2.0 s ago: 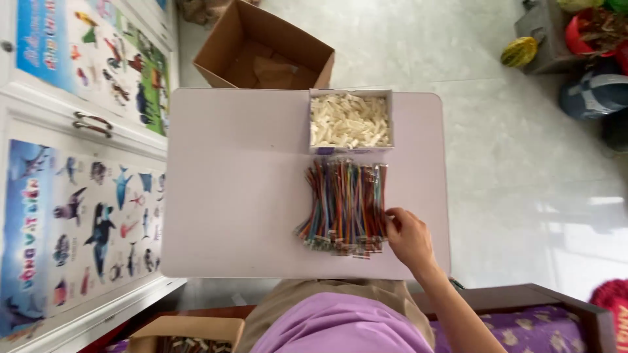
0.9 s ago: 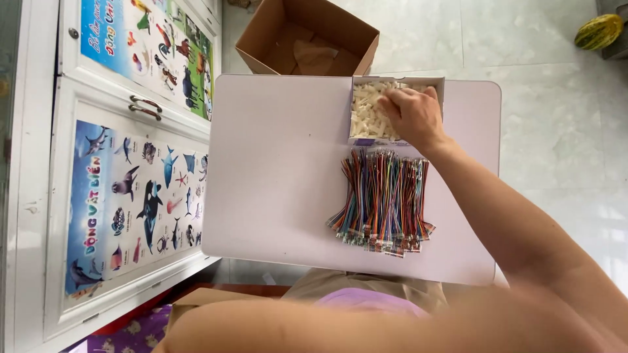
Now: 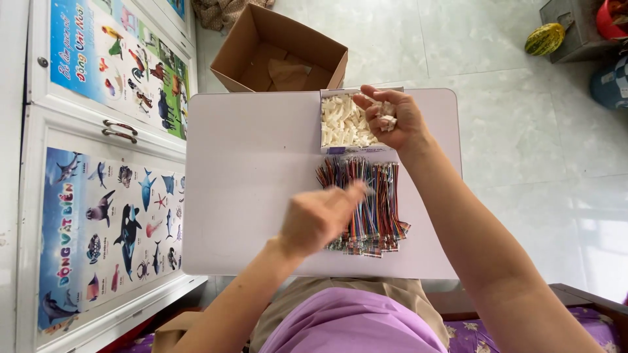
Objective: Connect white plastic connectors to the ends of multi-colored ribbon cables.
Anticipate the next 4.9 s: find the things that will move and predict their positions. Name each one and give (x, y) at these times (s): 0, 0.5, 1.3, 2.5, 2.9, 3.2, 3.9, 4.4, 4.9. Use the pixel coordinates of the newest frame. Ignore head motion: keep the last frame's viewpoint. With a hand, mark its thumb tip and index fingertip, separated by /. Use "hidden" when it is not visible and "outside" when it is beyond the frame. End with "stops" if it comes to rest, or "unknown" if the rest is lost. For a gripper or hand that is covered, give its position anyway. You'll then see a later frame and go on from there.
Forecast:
handful of white plastic connectors: (386, 117) hidden hidden hidden (391, 226) (381, 239) (402, 239) (402, 237) (389, 213)
multi-colored ribbon cable: hidden (337, 159) (326, 183) (333, 243) (333, 247) (328, 244) (307, 249) (305, 244) (314, 236)
white plastic connector: hidden hidden hidden hidden (399, 204) (375, 204) (375, 204) (375, 204) hidden
left hand: (358, 205)/(359, 194) (333, 197)/(333, 180) (333, 188)/(340, 186) (358, 209)/(366, 215) (354, 223)/(361, 228) (349, 221)/(359, 223) (352, 230)/(351, 240) (348, 226)/(347, 235) (350, 221)/(347, 228)
right hand: (375, 89)/(365, 88) (350, 191)/(345, 204) (345, 230)/(343, 238) (369, 191)/(359, 197) (375, 197)/(362, 193) (366, 204)/(358, 219) (370, 217)/(359, 214) (369, 217)/(358, 211) (358, 217)/(355, 213)

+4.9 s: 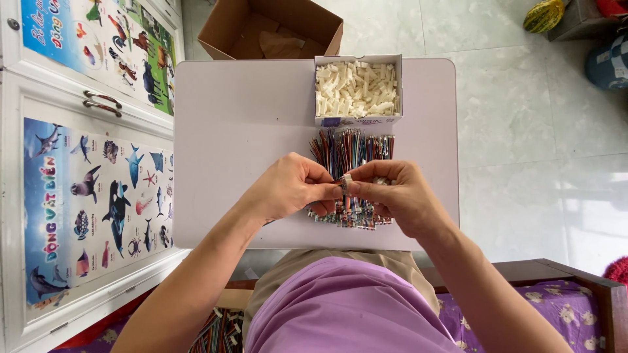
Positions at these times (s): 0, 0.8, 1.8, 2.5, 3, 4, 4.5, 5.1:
handful of white plastic connectors: (383, 182) (390, 197) (391, 196) (386, 195) (381, 198) (391, 195) hidden hidden
multi-colored ribbon cable: (306, 206) (297, 203) (340, 185) (333, 205) (312, 210) (335, 179) (265, 190) (255, 204)
white plastic connector: (346, 181) (349, 175) (359, 168) (353, 169) (346, 175) (361, 169) (293, 162) (287, 153)
left hand: (343, 190)/(339, 198) (338, 186)/(341, 193) (348, 187)/(341, 178) (344, 189)/(340, 181) (340, 190)/(335, 184) (295, 224)/(297, 206) (235, 316)/(261, 271) (251, 298)/(268, 276)
right hand: (351, 186)/(348, 183) (357, 178)/(352, 174) (362, 169)/(358, 169) (359, 169)/(356, 169) (352, 176)/(350, 175) (365, 170)/(362, 169) (296, 160)/(294, 159) (356, 193)/(360, 198)

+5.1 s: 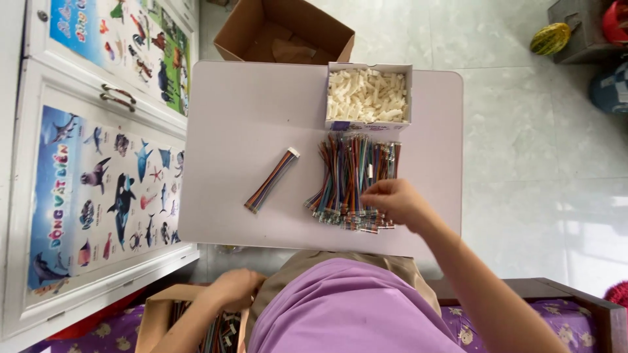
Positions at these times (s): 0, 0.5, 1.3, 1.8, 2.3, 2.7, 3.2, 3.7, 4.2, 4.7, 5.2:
handful of white plastic connectors: hidden hidden hidden hidden (401, 196) (401, 205) (405, 215) (408, 216) (405, 210) (410, 213) (412, 219)
multi-colored ribbon cable: hidden (351, 184) (340, 179) (351, 221) (342, 222) (333, 222) (337, 226) (324, 233) (327, 230) (317, 234) (311, 229)
left hand: (250, 297)/(268, 276) (345, 203)/(343, 207) (342, 152)/(351, 152) (373, 192)/(380, 195) (369, 186)/(377, 192) (362, 191)/(367, 198) (369, 198)/(372, 206) (364, 210)/(364, 219) (367, 212)/(369, 221) (360, 215)/(360, 224) (359, 215)/(356, 224)
right hand: (361, 196)/(365, 202) (359, 208)/(365, 212) (350, 222)/(347, 233) (384, 157)/(367, 174) (382, 159)/(364, 173) (390, 180)/(372, 169) (386, 198)/(378, 189) (387, 197)/(373, 193) (381, 213)/(366, 194) (385, 203)/(372, 197) (383, 199)/(370, 194)

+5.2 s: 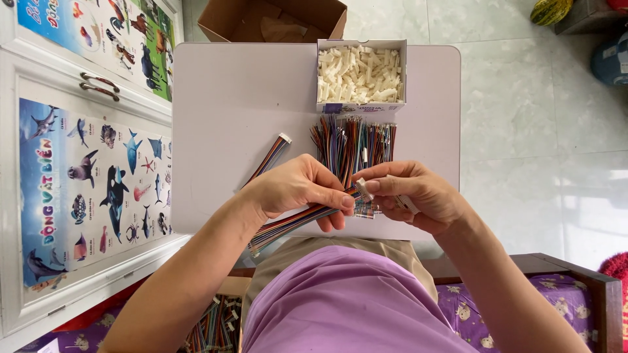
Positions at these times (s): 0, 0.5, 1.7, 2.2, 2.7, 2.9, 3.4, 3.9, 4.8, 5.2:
handful of white plastic connectors: (406, 203) (403, 197) (411, 199) (406, 198) (401, 197) (399, 197) (404, 203) (411, 202) (386, 179) (380, 184)
multi-colored ribbon cable: (302, 218) (297, 215) (333, 199) (327, 211) (320, 210) (317, 207) (301, 211) (319, 212) (309, 208) (304, 209)
white plastic connector: (363, 189) (361, 185) hidden hidden hidden (362, 172) (361, 186) (363, 188) (353, 185) (350, 185)
left hand: (351, 201)/(348, 211) (348, 199)/(346, 209) (358, 185)/(357, 195) (358, 181)/(362, 187) (354, 176)/(362, 183) (350, 181)/(358, 186) (348, 195)/(347, 206) (355, 196)/(352, 206) (351, 196)/(347, 204) (349, 193)/(344, 203)
right hand: (376, 184)/(362, 179) (372, 184)/(361, 178) (383, 172)/(368, 166) (375, 166)/(368, 180) (371, 164)/(362, 172) (376, 174)/(360, 157) (373, 185)/(359, 178) (377, 185)/(365, 178) (362, 186)/(354, 180) (353, 191)/(350, 186)

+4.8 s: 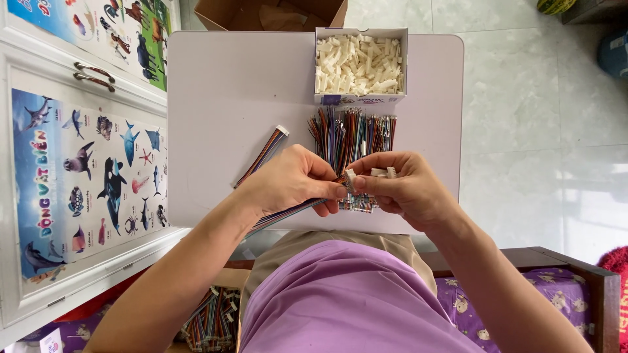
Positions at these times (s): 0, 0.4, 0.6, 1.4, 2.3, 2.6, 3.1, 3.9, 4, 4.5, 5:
handful of white plastic connectors: (384, 174) (377, 179) (377, 175) (371, 172) (416, 180) hidden hidden hidden hidden hidden hidden
multi-colored ribbon cable: (296, 208) (292, 207) (292, 204) (307, 180) (257, 174) stops
multi-colored ribbon cable: hidden hidden hidden hidden hidden hidden hidden (333, 175) (336, 178) (337, 204) (342, 206)
white plastic connector: (350, 179) (347, 180) (345, 175) (340, 172) (291, 138) stops
left hand: (347, 192)/(343, 199) (345, 188)/(340, 198) (339, 186)/(337, 199) (339, 182)/(331, 193) (359, 193)/(340, 171) (352, 184)/(340, 174) (358, 187)/(347, 186) (334, 132)/(344, 134) (341, 141)/(350, 144) (361, 172)/(369, 171) (364, 176)/(371, 174)
right hand: (359, 182)/(351, 175) (349, 186)/(346, 180) (350, 178)/(347, 174) (348, 174)/(344, 170) (408, 138)/(396, 141) (375, 169)/(369, 183) (370, 172)/(370, 189) (344, 216)/(343, 224) (355, 213)/(351, 215) (374, 146)/(360, 157) (382, 148)/(367, 161)

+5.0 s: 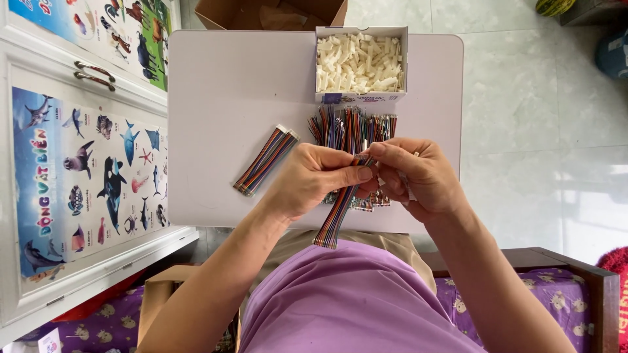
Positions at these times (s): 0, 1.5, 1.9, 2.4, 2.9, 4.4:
handful of white plastic connectors: hidden (396, 194) (400, 181) (403, 192) (406, 203) (392, 170)
multi-colored ribbon cable: (341, 203) (332, 199) (320, 196) (321, 189) (300, 194) (297, 196)
left hand: (364, 172)/(370, 171) (354, 165)/(365, 169) (341, 165)/(352, 167) (345, 157)/(354, 157) (345, 179)/(343, 191) (344, 185)/(340, 195)
right hand: (381, 146)/(367, 158) (372, 147)/(365, 160) (387, 147)/(367, 137) (362, 159)/(358, 145) (371, 177)/(356, 169) (362, 179)/(354, 172)

